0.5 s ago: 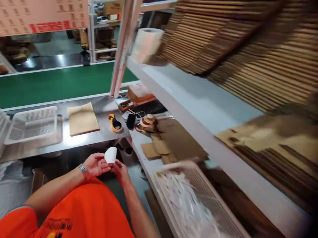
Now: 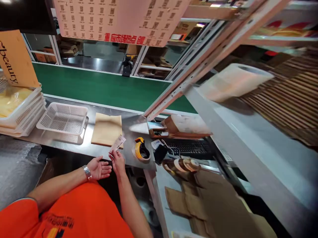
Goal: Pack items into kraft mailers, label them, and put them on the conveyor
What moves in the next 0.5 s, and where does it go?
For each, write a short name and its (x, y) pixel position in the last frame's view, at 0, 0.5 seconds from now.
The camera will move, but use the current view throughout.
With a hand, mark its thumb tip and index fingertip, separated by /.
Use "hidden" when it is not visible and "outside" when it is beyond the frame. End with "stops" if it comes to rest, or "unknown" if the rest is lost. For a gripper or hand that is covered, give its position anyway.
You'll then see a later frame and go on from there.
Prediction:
white shipping label: (118, 144) (109, 138)
left hand: (106, 158)/(107, 163) (86, 140)/(85, 144)
right hand: (113, 149)/(112, 153) (108, 142)/(110, 145)

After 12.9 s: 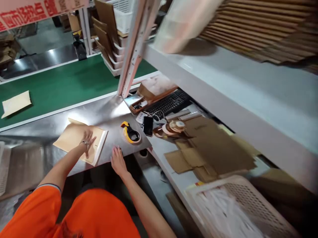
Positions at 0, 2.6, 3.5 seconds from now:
white shipping label: hidden outside (81, 135)
left hand: (94, 158)/(96, 137) outside (89, 143)/(89, 144)
right hand: (113, 157)/(112, 149) (76, 142)/(81, 143) (87, 148)/(88, 147)

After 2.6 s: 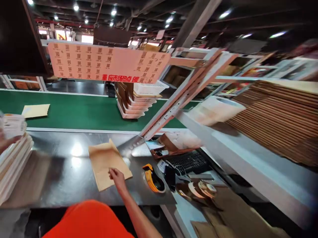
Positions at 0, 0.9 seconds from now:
kraft mailer: (109, 164) (116, 167)
white shipping label: (13, 126) (120, 164)
left hand: (36, 127)/(42, 137) (128, 176)/(124, 176)
right hand: (109, 168)/(108, 172) (131, 181)/(125, 180)

